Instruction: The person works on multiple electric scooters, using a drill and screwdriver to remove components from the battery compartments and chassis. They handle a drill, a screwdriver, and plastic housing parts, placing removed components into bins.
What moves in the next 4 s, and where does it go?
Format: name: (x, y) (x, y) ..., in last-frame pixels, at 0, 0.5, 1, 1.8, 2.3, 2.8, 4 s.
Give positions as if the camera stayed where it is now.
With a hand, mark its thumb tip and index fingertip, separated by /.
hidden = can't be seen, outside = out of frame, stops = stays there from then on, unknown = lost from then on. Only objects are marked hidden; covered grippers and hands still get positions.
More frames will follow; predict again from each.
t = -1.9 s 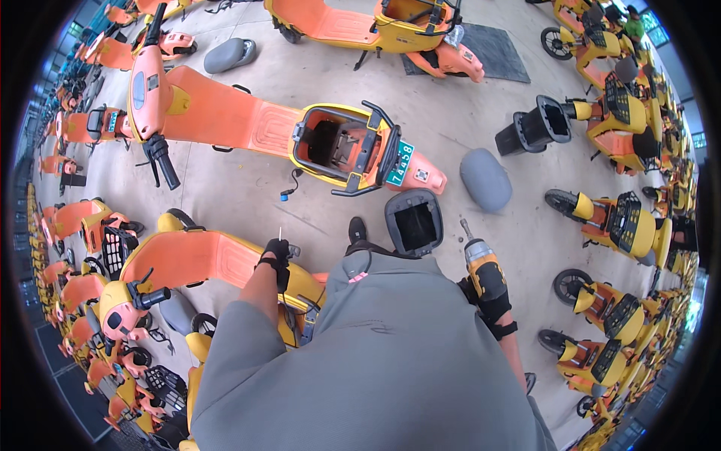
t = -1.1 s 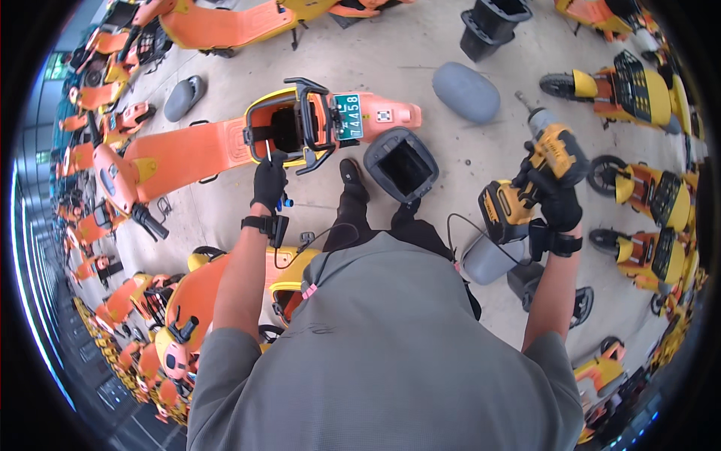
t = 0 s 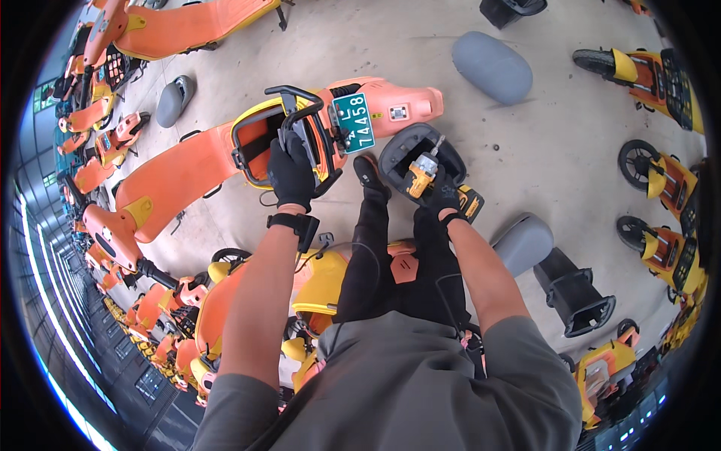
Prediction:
yellow cordless impact drill: (434, 183) (421, 167) (411, 168) (417, 173) (422, 181) (428, 175) (428, 175)
blue-handled scissors: (283, 144) (271, 158) (271, 159) (266, 152) (272, 160) (275, 154) (418, 189)
left hand: (292, 139)/(288, 143) (285, 145)/(290, 146) (285, 147)/(291, 148) (281, 144)/(289, 146) (286, 148)/(291, 149) (290, 146)/(287, 150) (448, 176)/(458, 182)
right hand: (426, 188)/(437, 164) (407, 173)/(425, 151) (401, 176)/(415, 158) (413, 179)/(419, 156) (418, 183)/(418, 167) (386, 190)/(385, 184) (418, 215)/(415, 206)

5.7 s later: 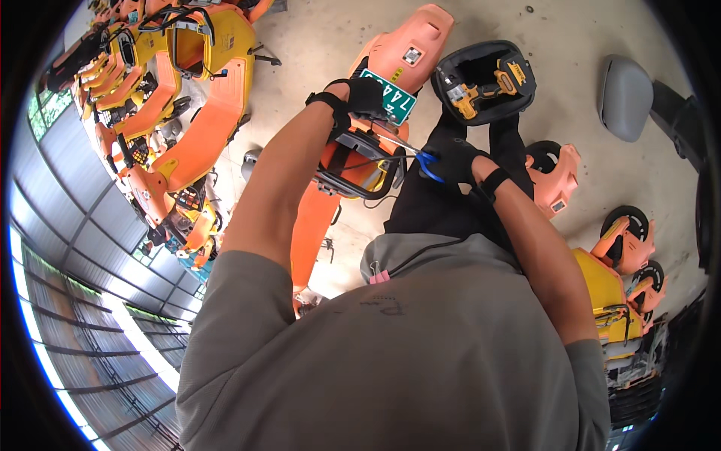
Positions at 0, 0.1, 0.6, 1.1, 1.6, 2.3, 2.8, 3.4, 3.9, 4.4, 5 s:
blue-handled scissors: (413, 151) (408, 148) (386, 143) (391, 140) (489, 105) (593, 158) (609, 157) (559, 110) (505, 105) (360, 199) (341, 211)
left hand: (379, 116)/(366, 117) (381, 116)/(367, 116) (388, 113)/(378, 108) (391, 110)/(379, 109) (395, 56)/(400, 65) (473, 54)/(473, 38) (669, 208)/(672, 181) (356, 193)/(361, 183) (400, 221)/(404, 223) (350, 223)/(364, 201) (342, 206)/(354, 207)
right hand: (426, 169)/(425, 161) (422, 166)/(420, 157) (387, 145)/(394, 144) (392, 145)/(400, 139) (476, 119)/(474, 119) (596, 151)/(584, 148) (597, 148)/(593, 151) (547, 120)/(539, 110) (499, 123)/(500, 116) (366, 213)/(367, 198) (454, 121)/(451, 103)

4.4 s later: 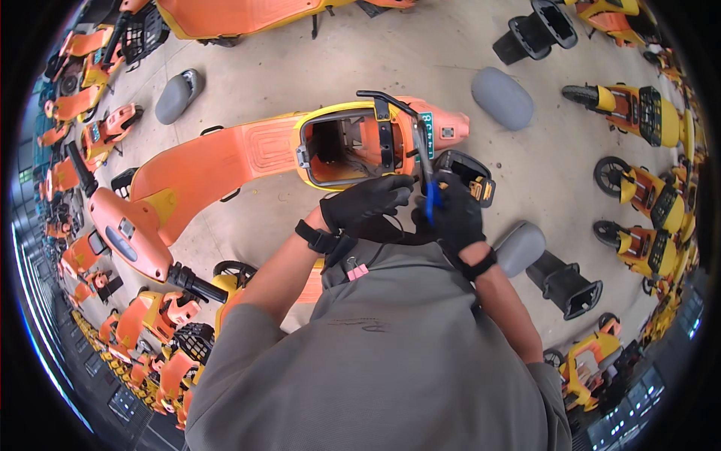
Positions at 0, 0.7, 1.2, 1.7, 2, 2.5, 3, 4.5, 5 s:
yellow cordless impact drill: (478, 188) (478, 188) (450, 189) (453, 196) (465, 214) (425, 264) (403, 228) (420, 208) (422, 208)
blue-handled scissors: (429, 183) (304, 188) (257, 260) (261, 237) (273, 204) (288, 172) (255, 181) (305, 160) (316, 167)
left hand: (406, 195)/(414, 188) (312, 183)/(318, 194) (268, 263)/(272, 269) (274, 249)/(276, 251) (286, 209)/(288, 214) (296, 173)/(300, 178) (262, 184)/(267, 189) (308, 165)/(308, 170) (319, 173)/(319, 178)
right hand: (424, 197)/(435, 186) (485, 186)/(488, 176) (451, 192)/(452, 175) (447, 198)/(450, 181) (458, 218)/(467, 201) (418, 267)/(426, 240) (397, 229)/(405, 215) (414, 219)/(417, 202) (412, 224)/(419, 215)

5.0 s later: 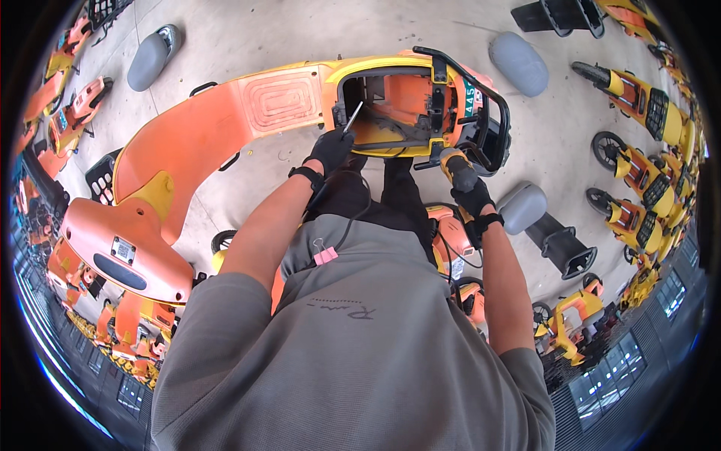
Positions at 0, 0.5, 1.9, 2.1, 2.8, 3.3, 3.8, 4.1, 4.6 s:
yellow cordless impact drill: (461, 176) (462, 184) (455, 221) (453, 221) (452, 224) (455, 229) (444, 188) (447, 183) (449, 181)
blue-handled scissors: (348, 126) (376, 125) (442, 145) (442, 149) (453, 177) (481, 185) (335, 136) (333, 142) (345, 136)
left hand: (354, 133)/(350, 138) (389, 139)/(385, 147) (444, 157)/(436, 141) (442, 155)/(435, 142) (446, 187)/(447, 180) (477, 192)/(479, 190) (330, 148)/(332, 144) (330, 153)/(332, 144) (342, 142)/(344, 135)
right hand: (453, 192)/(457, 182) (450, 196)/(454, 189) (448, 230)/(450, 220) (446, 231)/(448, 221) (450, 232)/(450, 219) (449, 233)/(452, 220) (439, 198)/(445, 182) stops

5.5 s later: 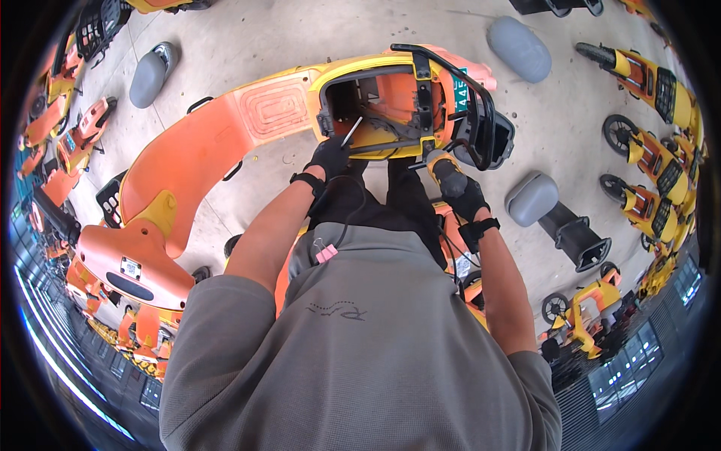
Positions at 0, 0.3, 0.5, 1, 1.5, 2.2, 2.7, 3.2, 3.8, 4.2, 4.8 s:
yellow cordless impact drill: (448, 178) (449, 185) (446, 193) (450, 213) (448, 220) (449, 218) (449, 163) (458, 118) (457, 114) stops
blue-handled scissors: (348, 138) (380, 129) (407, 129) (428, 136) (435, 175) (392, 116) (325, 131) (333, 129) (337, 129) stops
left hand: (347, 147)/(349, 141) (384, 142)/(385, 137) (414, 142)/(411, 139) (425, 145)/(421, 140) (437, 192)/(431, 183) (394, 135)/(397, 131) (331, 136)/(333, 135) (339, 132)/(337, 129) stops
right hand: (444, 190)/(447, 178) (445, 194)/(448, 183) (447, 204)/(448, 186) (449, 219)/(450, 208) (452, 227)/(451, 213) (446, 225)/(448, 209) (437, 174)/(442, 157) (440, 126)/(442, 124) (440, 125)/(443, 120) (431, 129)/(431, 128) (433, 120)/(434, 121)

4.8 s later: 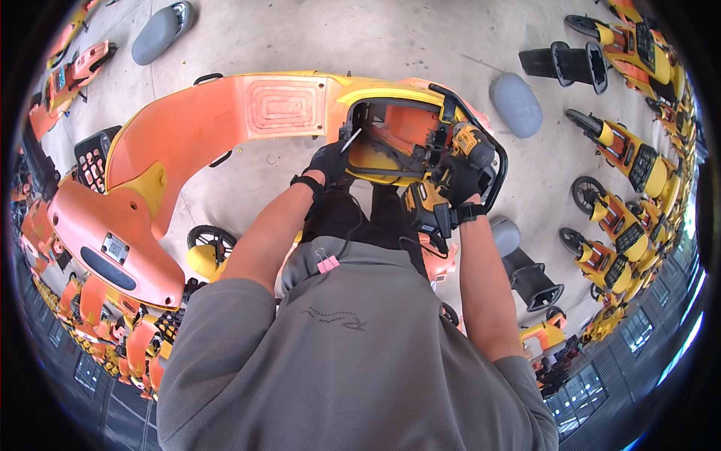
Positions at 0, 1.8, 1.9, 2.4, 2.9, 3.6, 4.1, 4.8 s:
yellow cordless impact drill: (462, 158) (442, 236) (440, 237) (439, 236) (425, 238) (445, 174) (456, 156) (460, 155)
blue-handled scissors: (347, 145) (444, 106) (442, 106) (423, 97) (525, 218) (314, 157) (315, 158) (336, 147)
left hand: (350, 150)/(348, 147) (437, 118)/(435, 108) (437, 118)/(435, 110) (438, 112)/(428, 108) (517, 227)/(518, 219) (316, 159)/(313, 161) (321, 161)/(319, 167) (341, 154)/(335, 156)
right hand: (443, 159)/(443, 160) (444, 236)/(443, 222) (442, 236)/(440, 223) (441, 235)/(441, 221) (421, 235)/(426, 220) (427, 177)/(431, 173) (437, 162)/(437, 166) (437, 164)/(440, 163)

